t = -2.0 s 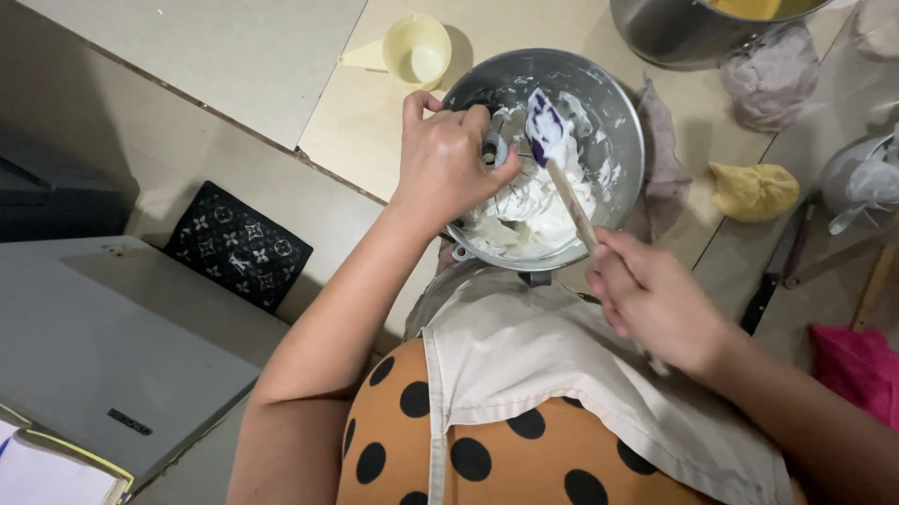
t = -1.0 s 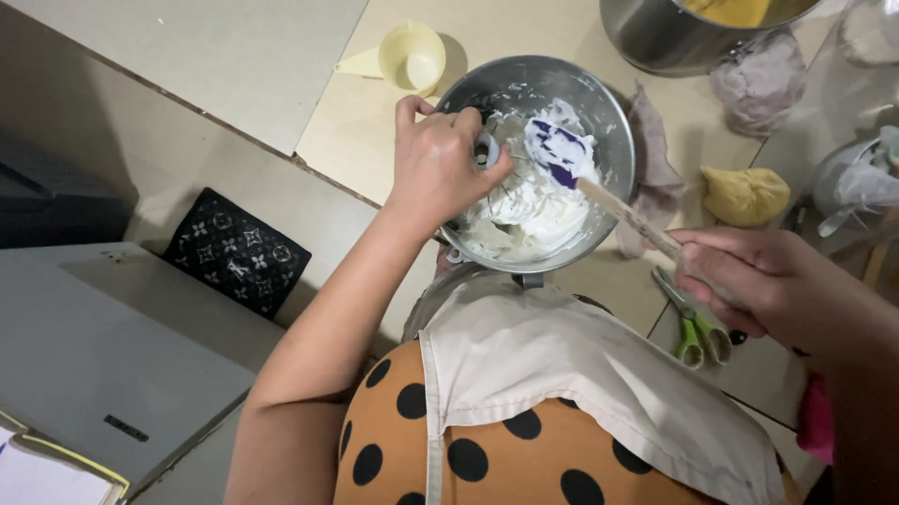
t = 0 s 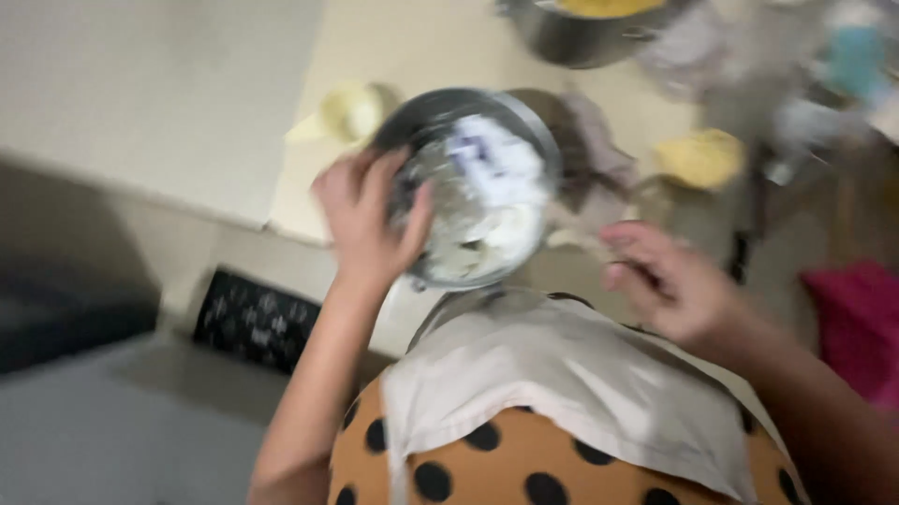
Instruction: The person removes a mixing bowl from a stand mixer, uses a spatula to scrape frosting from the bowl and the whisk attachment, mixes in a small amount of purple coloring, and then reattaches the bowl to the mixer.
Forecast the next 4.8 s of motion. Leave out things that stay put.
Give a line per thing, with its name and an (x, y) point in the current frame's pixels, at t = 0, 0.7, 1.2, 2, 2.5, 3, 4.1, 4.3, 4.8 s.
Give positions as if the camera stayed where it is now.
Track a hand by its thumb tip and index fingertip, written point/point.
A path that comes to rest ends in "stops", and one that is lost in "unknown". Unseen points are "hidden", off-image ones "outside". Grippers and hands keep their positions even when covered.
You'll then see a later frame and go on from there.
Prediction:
purple spatula with wooden handle: (555, 210) (473, 232) (453, 221) (440, 235) (448, 237) (441, 248) (446, 253) (431, 246) (426, 224)
metal spoon: (798, 152) (798, 152) (798, 152) (827, 125) (893, 147) (725, 167) (522, 210) (515, 235) (512, 224)
left hand: (429, 186)/(412, 166) (487, 264)/(505, 280) (428, 266)/(461, 294) (421, 275)/(445, 299) (431, 272)/(450, 302) (428, 284)/(463, 303) (433, 292)/(463, 288) (422, 280)/(451, 295) (416, 272)/(461, 274)
right hand: (615, 276)/(605, 260) (683, 265)/(661, 245) (870, 203)/(873, 199) (868, 161)/(847, 167) outside (769, 238)/(761, 226) (646, 250)/(581, 220) (635, 267)/(567, 233) (634, 261)/(571, 230)

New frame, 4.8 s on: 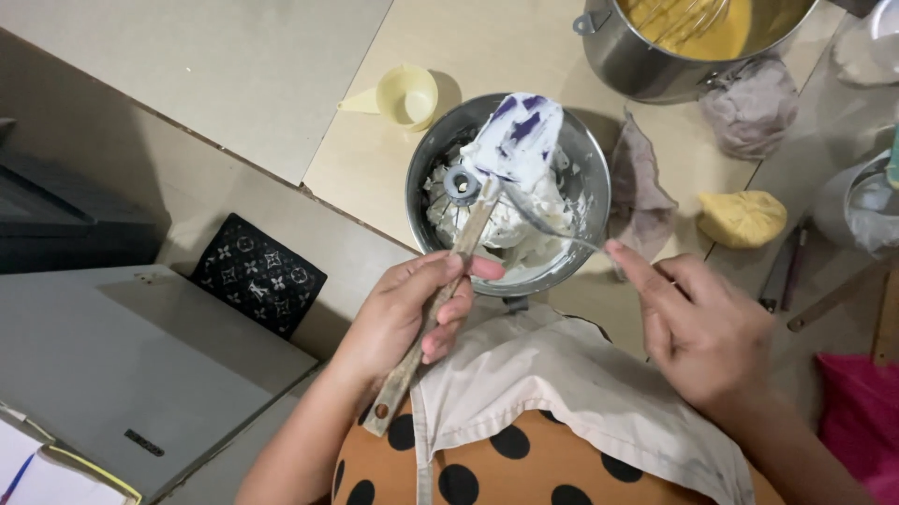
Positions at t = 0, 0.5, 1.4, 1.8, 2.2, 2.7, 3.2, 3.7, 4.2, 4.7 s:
purple spatula with wooden handle: (479, 215) (462, 206) (448, 238) (453, 243) (461, 252) (465, 253) (456, 253) (455, 259) (468, 261) (469, 259)
metal spoon: (555, 234) (628, 215) (590, 227) (592, 213) (575, 249) (569, 234) (618, 198) (654, 175) (603, 207) (599, 221)
left hand: (459, 260)/(502, 272) (441, 258)/(484, 269) (423, 288)/(457, 291) (426, 292)/(462, 293) (433, 294)/(467, 303) (437, 295)/(470, 304) (426, 298)/(435, 332) (424, 304)/(455, 299) (443, 316)/(459, 296) (444, 308)/(467, 291)
right hand: (673, 298)/(620, 253) (711, 287)/(670, 245) (717, 268)/(668, 234) (695, 254)/(659, 232) (697, 264)/(640, 244) (690, 260)/(629, 233) (693, 242)/(662, 220) (693, 244)/(687, 208) (630, 255)/(597, 224) (623, 280)/(593, 245)

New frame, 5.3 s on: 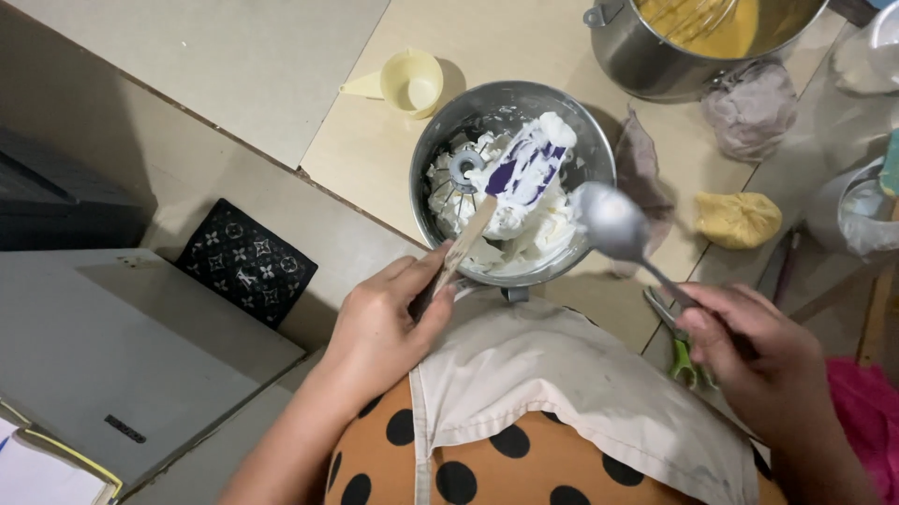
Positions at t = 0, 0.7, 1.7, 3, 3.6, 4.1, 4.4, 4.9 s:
purple spatula with wooden handle: (478, 222) (484, 225) (484, 224) (467, 242) (478, 250) (486, 256) (490, 261) (492, 253)
metal spoon: (648, 265) (587, 258) (604, 247) (622, 200) (606, 211) (615, 201) (656, 162) (610, 207)
left hand: (451, 291)/(452, 251) (465, 286)/(464, 251) (454, 298)/(448, 242) (433, 310)/(430, 256) (436, 313)/(437, 264) (436, 318)/(443, 269) (440, 318)/(449, 270) (444, 314)/(449, 265)
right hand: (693, 319)/(678, 290) (689, 316)/(657, 279) (704, 278)/(670, 257) (696, 238)/(677, 214) (691, 242)/(672, 213) (692, 232)/(677, 207) (695, 222)/(681, 199) (644, 259)/(613, 236)

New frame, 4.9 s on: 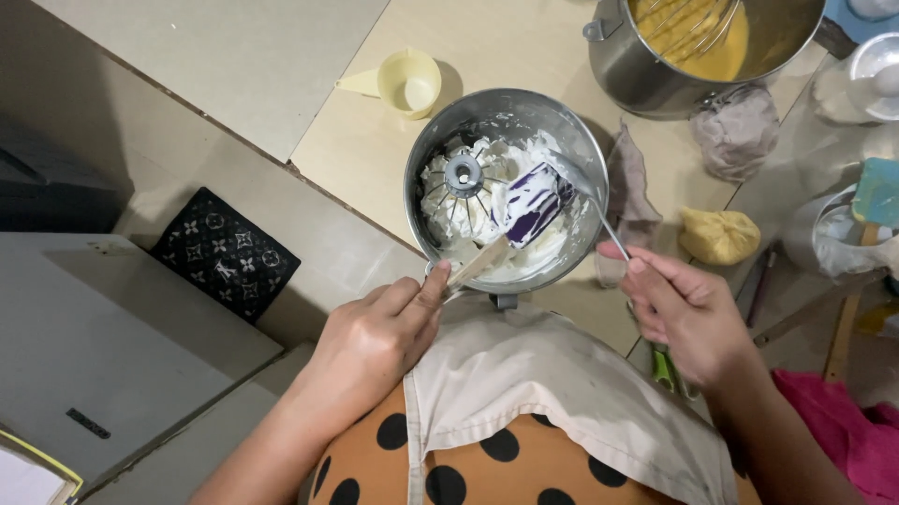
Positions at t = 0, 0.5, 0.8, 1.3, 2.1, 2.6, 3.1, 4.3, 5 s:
purple spatula with wooden handle: (486, 257) (483, 248) (483, 249) (482, 253) (482, 249) (479, 246) (480, 249) (484, 250) (478, 230)
metal spoon: (603, 217) (577, 273) (565, 261) (567, 256) (613, 233) (601, 257) (620, 230) (637, 231) (582, 262)
left hand: (435, 316)/(443, 267) (423, 298)/(444, 256) (401, 304)/(444, 257) (414, 309)/(443, 261) (404, 306)/(442, 258) (399, 302)/(442, 256) (415, 299)/(442, 258) (434, 307)/(445, 262) (404, 281)/(437, 244)
right hand: (634, 270)/(604, 246) (670, 308)/(634, 283) (663, 302)/(619, 267) (663, 276)/(643, 253) (687, 275)/(665, 253) (677, 294)/(657, 272) (678, 280)/(667, 252) (694, 270)/(685, 243) (666, 298)/(645, 278)

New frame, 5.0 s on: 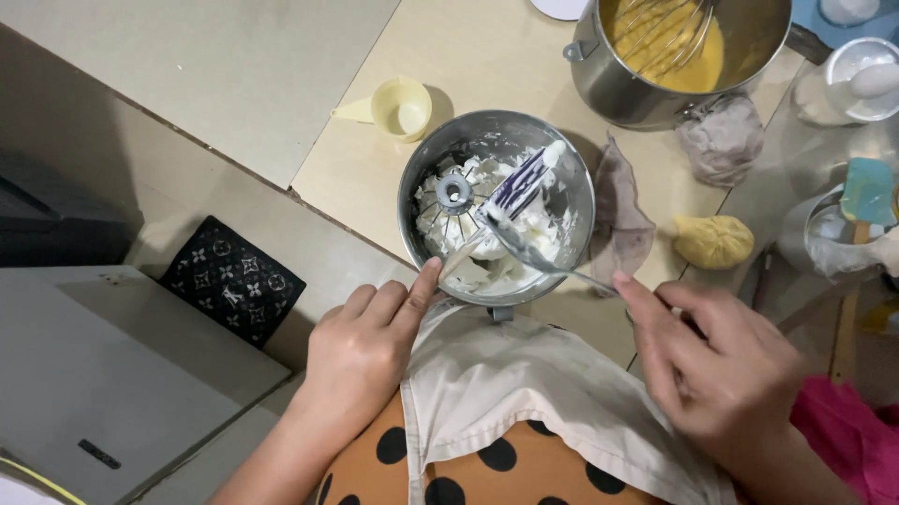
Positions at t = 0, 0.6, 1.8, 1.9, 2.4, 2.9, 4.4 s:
purple spatula with wooden handle: (468, 245) (458, 253) (401, 239) (397, 242) (383, 240) (381, 235) (374, 238)
metal spoon: (569, 272) (638, 208) (598, 220) (581, 210) (533, 209) (552, 214) (580, 218)
left hand: (400, 299)/(429, 261) (378, 299)/(423, 265) (371, 293)/(371, 259) (368, 292)/(367, 258) (359, 296)/(355, 261) stops
right hand: (651, 303)/(629, 285) (721, 247)/(697, 222) (622, 250)/(614, 220) (604, 238)/(595, 214) (558, 247)/(547, 223) (605, 269)/(572, 223) (624, 255)/(602, 234)

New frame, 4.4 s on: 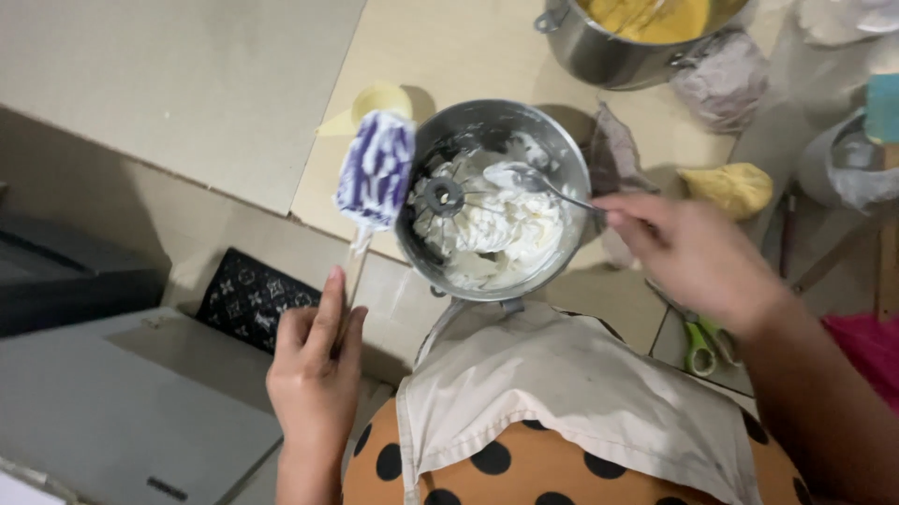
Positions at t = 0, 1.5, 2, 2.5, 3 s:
purple spatula with wooden handle: (358, 252) (871, 156) (896, 164) (832, 187) (832, 187)
metal spoon: (565, 196) (876, 176) outside hidden hidden
left hand: (355, 313)/(338, 279) (825, 184)/(828, 161) (823, 197)/(832, 157) (524, 224)/(525, 226) (368, 256)/(375, 254)
right hand: (616, 228)/(591, 209) (828, 184)/(831, 187) (843, 200)/(871, 192) (704, 228)/(685, 237) (500, 314)/(492, 299)

